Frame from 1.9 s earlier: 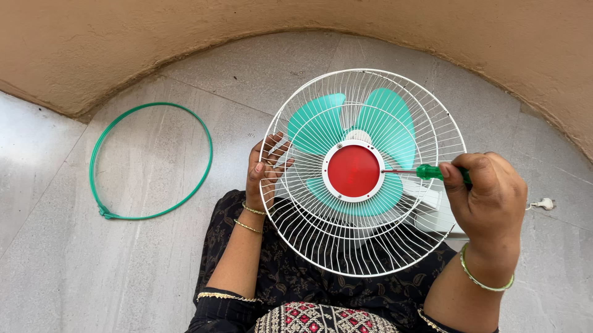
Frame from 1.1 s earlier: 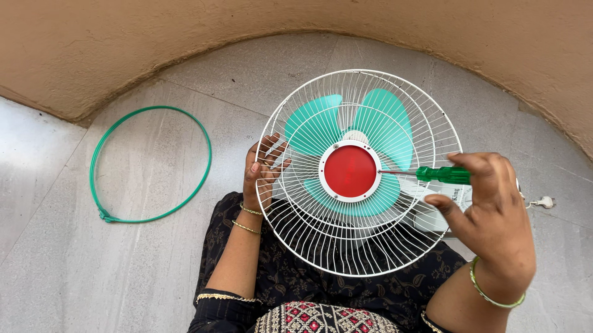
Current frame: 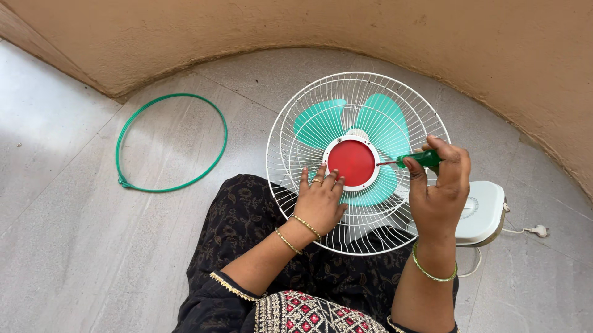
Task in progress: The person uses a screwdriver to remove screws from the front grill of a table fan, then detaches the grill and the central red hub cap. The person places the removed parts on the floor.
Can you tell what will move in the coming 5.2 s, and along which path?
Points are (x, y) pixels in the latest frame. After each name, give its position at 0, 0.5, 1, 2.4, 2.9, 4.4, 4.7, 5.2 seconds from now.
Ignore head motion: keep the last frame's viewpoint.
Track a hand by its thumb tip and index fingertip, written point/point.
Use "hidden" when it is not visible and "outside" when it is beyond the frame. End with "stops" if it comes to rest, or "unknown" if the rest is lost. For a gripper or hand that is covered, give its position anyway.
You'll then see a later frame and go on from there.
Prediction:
green-handled screwdriver: (408, 161) (409, 166) (410, 168) (406, 166) (409, 163) (415, 171) (417, 162) (409, 176)
left hand: (346, 206)/(343, 174) (336, 198)/(341, 183) (337, 188)/(339, 181) (333, 186)/(340, 171) (341, 205)/(335, 177) (350, 217)/(337, 181) stops
right hand: (404, 158)/(427, 141) (407, 158)/(422, 143) (408, 164)/(428, 146) (394, 168)/(417, 157) (397, 156)/(427, 142) (406, 172)/(440, 140) (408, 154)/(438, 138) (407, 185)/(412, 154)

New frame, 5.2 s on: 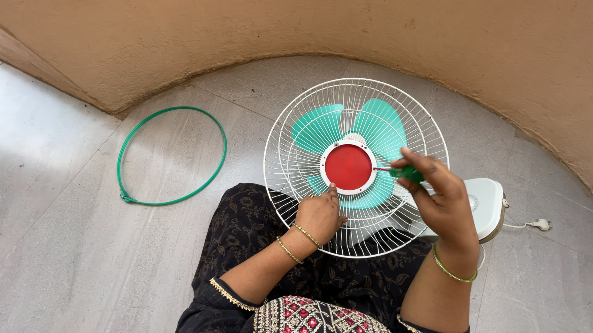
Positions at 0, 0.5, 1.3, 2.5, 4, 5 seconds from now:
green-handled screwdriver: (398, 172) (406, 167) (393, 170) (405, 164) (399, 161) (369, 150)
right hand: (398, 181)/(400, 151) (411, 167)/(429, 144) (398, 175)/(397, 158) (413, 157)/(429, 145) (414, 161)/(425, 146) (381, 157)/(392, 147)

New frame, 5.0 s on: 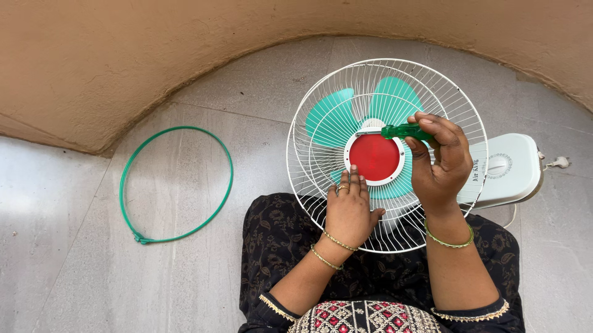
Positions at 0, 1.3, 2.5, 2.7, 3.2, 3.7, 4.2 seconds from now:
green-handled screwdriver: (392, 131) (389, 138) (390, 138) (391, 138) (383, 129) (382, 122) (375, 135)
white front grill with red hub cap: (374, 156) (371, 164) (373, 165) (374, 165) (375, 164) (375, 167) (374, 169)
left hand: (383, 212)/(360, 175) (295, 161)/(273, 141) (303, 173)/(298, 146) stops
right hand: (406, 136)/(418, 123) (404, 141)/(413, 127) (407, 141)/(418, 128) (407, 141)/(417, 127) (386, 125)/(403, 113) (404, 111)/(395, 101) (403, 95)/(397, 111)

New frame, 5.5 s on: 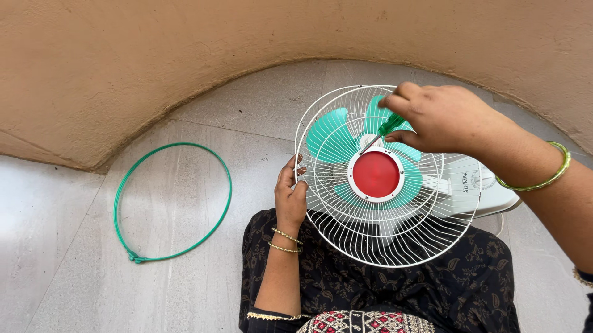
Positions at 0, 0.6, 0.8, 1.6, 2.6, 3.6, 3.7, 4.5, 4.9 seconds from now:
green-handled screwdriver: (385, 130) (379, 140) (377, 143) (377, 151) (481, 243) (449, 205) (450, 201) (435, 185) (430, 182)
white front grill with red hub cap: (375, 174) (374, 176) (374, 175) (373, 171) (392, 207) (400, 194) (397, 194) (389, 190) (390, 189)
left hand: (302, 184)/(299, 156) (300, 183)/(299, 156) (300, 184)/(297, 156) (311, 184)/(309, 157) (331, 239)/(315, 185) (337, 218)/(338, 158) (341, 217)/(337, 160) (312, 200)/(334, 162) (314, 199)/(335, 164)
right hand: (401, 129)/(396, 113) (390, 140)/(384, 136) (369, 138)/(387, 116) (404, 144)/(419, 148) (500, 264)/(529, 258) (460, 220)/(485, 213) (460, 216)/(485, 210) (445, 193)/(465, 187) (439, 190)/(455, 184)

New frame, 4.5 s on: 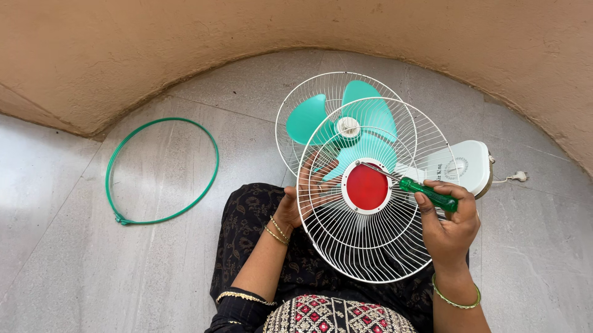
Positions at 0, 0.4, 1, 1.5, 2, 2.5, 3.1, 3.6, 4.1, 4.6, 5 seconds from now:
green-handled screwdriver: (409, 185) (404, 182) (391, 164) (395, 156) (392, 160) (381, 162) (391, 161) (395, 161) (394, 163) (396, 167) (390, 168)
left hand: (288, 191)/(317, 154) (290, 189)/(319, 156) (297, 189)/(321, 157) (299, 188)/(323, 158) (300, 188)/(323, 157) (300, 188)/(323, 159) (301, 188)/(324, 159) (301, 189)/(324, 159) (302, 194)/(323, 160) stops
right hand: (418, 194)/(437, 190) (412, 191)/(428, 186) (393, 163)/(413, 163) (420, 160)/(406, 159) (406, 167)/(411, 156) (409, 155)/(392, 156) (416, 168)/(398, 163) (422, 170)/(401, 162) (394, 159)/(419, 161) (403, 178)/(416, 160) (390, 165)/(410, 164)

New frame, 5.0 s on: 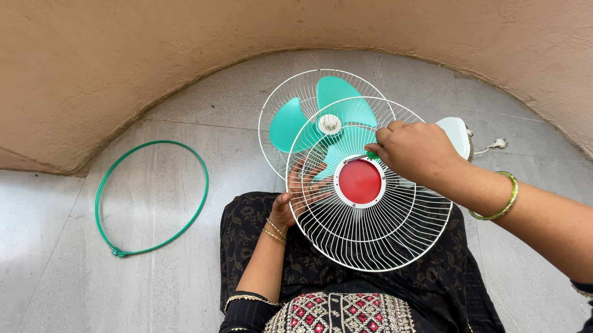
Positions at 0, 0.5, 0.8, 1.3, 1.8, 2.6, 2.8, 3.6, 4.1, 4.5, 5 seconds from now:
green-handled screwdriver: (371, 154) (428, 148) (480, 165) (431, 130) (412, 128) (454, 125) (498, 134) (527, 152) (526, 154) (539, 141) (371, 144)
white front grill with red hub cap: (359, 181) (355, 183) (354, 186) (327, 163) (318, 152) (332, 148) (331, 148) (330, 158) (335, 160) (335, 164) (334, 169)
white table fan with teal blades: (341, 132) (341, 132) (341, 132) (344, 130) (351, 137) (383, 123) (427, 111) (470, 108) stops
left hand: (289, 195)/(305, 159) (281, 187)/(292, 154) (277, 188)/(290, 155) (238, 192)/(258, 157) (239, 195)/(253, 159) (255, 192)/(267, 160) (252, 193)/(267, 159) (277, 162)/(280, 150) (288, 162)/(287, 153) (286, 168)/(286, 164) (292, 171)/(273, 158)
right hand: (370, 150)/(389, 146) (437, 155)/(467, 153) (511, 180)/(483, 187) (413, 137)/(414, 141) (390, 133)/(393, 137) (427, 136)/(434, 132) (463, 136)/(473, 136) (497, 141)/(497, 142) (522, 142)/(515, 145) (530, 138)/(529, 135) (374, 156)/(385, 142)

